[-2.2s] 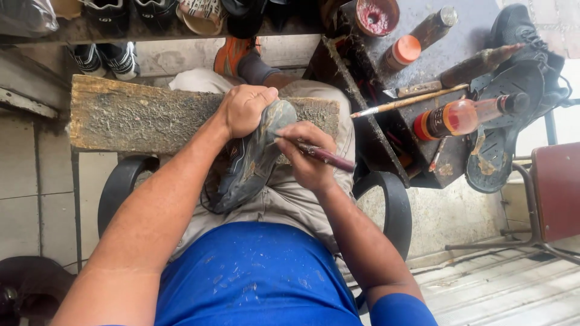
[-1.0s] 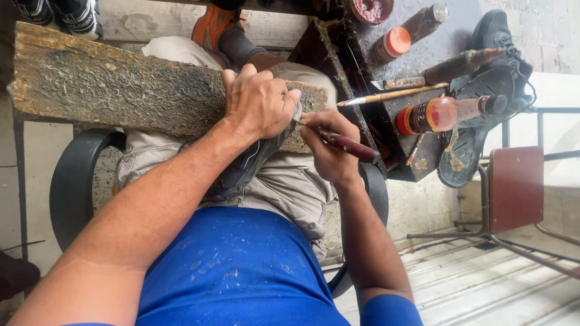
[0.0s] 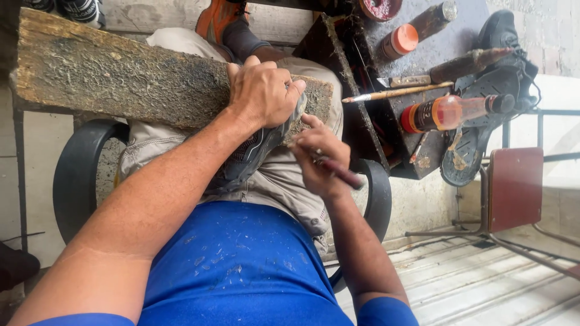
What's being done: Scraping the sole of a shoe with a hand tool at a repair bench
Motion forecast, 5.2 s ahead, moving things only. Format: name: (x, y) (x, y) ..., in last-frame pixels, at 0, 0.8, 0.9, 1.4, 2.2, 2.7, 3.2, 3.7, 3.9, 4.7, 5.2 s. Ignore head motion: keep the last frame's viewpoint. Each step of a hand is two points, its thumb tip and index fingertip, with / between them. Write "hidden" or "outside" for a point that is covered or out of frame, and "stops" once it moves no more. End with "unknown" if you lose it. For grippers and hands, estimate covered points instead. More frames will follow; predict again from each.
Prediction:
grey sneaker: (254, 149) (252, 145) (251, 142) (244, 132) (240, 132) (238, 135) (242, 138) (254, 143) stops
knife with maroon handle: (333, 168) (341, 150) (347, 122) (321, 140) (317, 130) (323, 122) (333, 145) (304, 173) (306, 170) (291, 181) (299, 188)
left hand: (303, 82)/(287, 91) (295, 81)/(282, 90) (294, 77)/(282, 90) (278, 58)/(270, 81) (276, 55)/(269, 76) (274, 61)/(265, 82) (278, 62)/(261, 86) (290, 66)/(274, 75) stops
right hand: (292, 145)/(298, 148) (295, 130)/(302, 128) (304, 108)/(310, 108) (295, 111)/(297, 111) (291, 98)/(296, 99) (296, 92)/(299, 92) (286, 134)/(295, 130) (273, 152)/(276, 153) (275, 141)/(281, 141) (263, 152)/(273, 157) (277, 154)/(275, 171)

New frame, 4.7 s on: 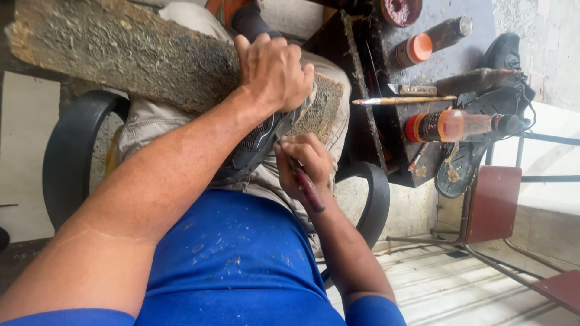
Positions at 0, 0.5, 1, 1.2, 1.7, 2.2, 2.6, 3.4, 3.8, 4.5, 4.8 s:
grey sneaker: (263, 134) (263, 136) (262, 137) (262, 137) (262, 133) (262, 133) (263, 138) (259, 133) (252, 119) (253, 116) (268, 143)
knife with maroon handle: (302, 177) (309, 185) (305, 181) (309, 180) (343, 151) (345, 162) (365, 120) (334, 162) (312, 155) (345, 165) (354, 138)
left hand: (310, 61)/(290, 69) (310, 63)/(292, 68) (308, 64)/(290, 70) (307, 64)/(290, 72) (305, 63)/(288, 73) (302, 63)/(285, 76) (303, 66)/(287, 77) (302, 64)/(288, 76) (292, 48)/(266, 62) (291, 73)/(283, 48) (280, 53)/(275, 84)
right hand: (276, 146)/(285, 152) (290, 148)/(287, 166) (289, 137)/(287, 150) (288, 136)/(295, 145) (303, 131)/(311, 132) (301, 145)/(312, 145) (319, 106)/(333, 108) (304, 131)/(312, 140) (281, 129)/(293, 132) (311, 151)/(318, 148) (327, 125)/(333, 119)

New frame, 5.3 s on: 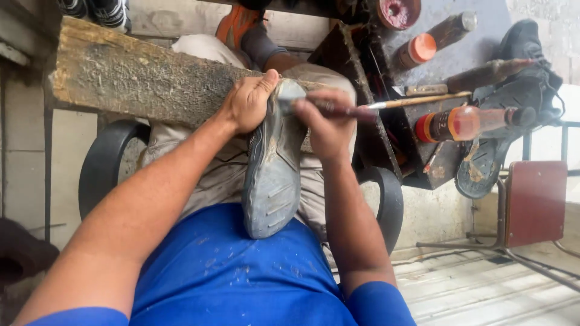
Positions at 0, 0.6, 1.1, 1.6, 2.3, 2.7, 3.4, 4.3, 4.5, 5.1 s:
knife with maroon handle: (333, 109) (344, 89) (330, 137) (333, 171) (358, 154) (352, 124) (354, 111) (365, 179) (339, 155) (340, 186)
left hand: (274, 69)/(272, 103) (271, 69)/(267, 101) (269, 74)/(268, 103) (279, 73)/(259, 102) (304, 75)/(279, 98) (311, 82)/(278, 100) (313, 80)/(278, 100) (319, 86)/(276, 108) (303, 98)/(285, 92) (296, 96)/(272, 105)
right hand: (294, 104)/(310, 96) (316, 75)/(329, 71) (292, 126)/(301, 127) (296, 166)/(306, 162) (317, 148)/(327, 144) (309, 126)/(315, 120) (309, 120)/(318, 113) (326, 187)/(337, 178) (309, 149)/(322, 145) (298, 175)/(307, 177)

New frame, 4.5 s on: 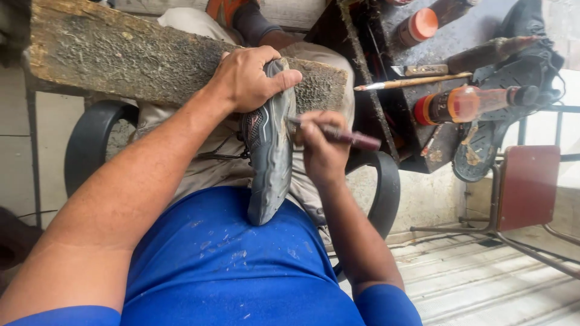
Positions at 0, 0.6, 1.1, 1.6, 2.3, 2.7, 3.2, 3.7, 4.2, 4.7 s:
knife with maroon handle: (336, 134) (337, 165) (360, 154) (355, 143) (355, 146) (358, 170) (352, 171) (347, 205) (340, 223) (331, 233)
left hand: (299, 74)/(280, 68) (292, 71)/(266, 82) (308, 68)/(264, 66) (296, 71)/(260, 68) (296, 73)/(261, 69) (296, 71)/(261, 65) (296, 74)/(261, 69) stops
right hand: (306, 129)/(319, 124) (294, 155)/(303, 156) (321, 156)/(337, 147) (308, 155)/(322, 144) (310, 160)/(322, 148) (310, 171)/(326, 162) (305, 177)/(319, 167) (299, 204)/(309, 202) (292, 214)/(304, 209) (285, 222)/(296, 225)

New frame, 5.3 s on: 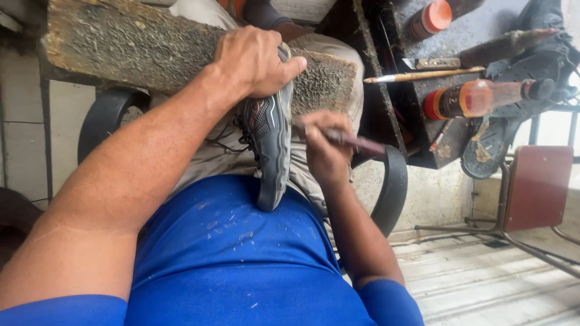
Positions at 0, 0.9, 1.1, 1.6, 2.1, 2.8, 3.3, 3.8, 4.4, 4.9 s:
grey sneaker: (270, 127) (266, 130) (246, 187) (248, 189) (248, 191) (252, 185) (252, 196) (243, 191) (244, 190) (252, 183)
knife with maroon handle: (342, 139) (330, 208) (361, 186) (310, 177) (316, 173) (330, 163) (330, 147) (310, 168) (309, 221) (322, 254)
left hand: (306, 58)/(272, 64) (270, 53)/(257, 65) (281, 119)/(270, 121) (269, 131)/(254, 135) (272, 135)/(254, 135) (275, 131)/(250, 131) (278, 135)/(251, 136) (264, 121)/(252, 134) (264, 127)/(252, 133) (274, 132)/(249, 125)
right hand: (310, 133)/(320, 128) (279, 224)/(293, 216) (320, 195)/(329, 179) (272, 172)/(280, 167) (267, 177)/(279, 172) (276, 186)/(290, 172) (290, 154)/(298, 150) (265, 166)/(275, 163) (250, 226)/(269, 222) (256, 256)/(273, 253)

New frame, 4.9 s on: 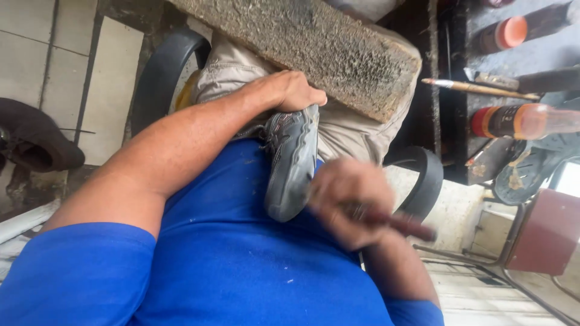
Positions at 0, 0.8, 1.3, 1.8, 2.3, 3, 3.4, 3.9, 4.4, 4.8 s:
grey sneaker: (293, 154) (294, 169) (300, 174) (303, 172) (311, 158) (315, 156) (313, 154) stops
knife with maroon handle: (379, 217) (374, 185) (396, 212) (396, 187) (398, 157) (395, 127) (414, 156) (409, 151) (403, 143) (400, 174)
left hand: (330, 107)/(301, 98) (329, 139)/(324, 141) (338, 139)/(321, 147) (333, 149)/(335, 139) (317, 190)/(340, 120) (321, 199)/(344, 107) (322, 190)/(345, 105) (320, 192)/(343, 111) (316, 198)/(342, 113) (313, 192)/(341, 109)
right hand: (312, 208)/(329, 209) (334, 191)/(349, 176) (332, 201)/(351, 198) (332, 186)/(354, 185) (334, 168)/(353, 161) (347, 133)/(359, 126) (343, 166)/(364, 161) (344, 155)/(363, 152) (347, 142)/(363, 140) (332, 180)/(355, 173)

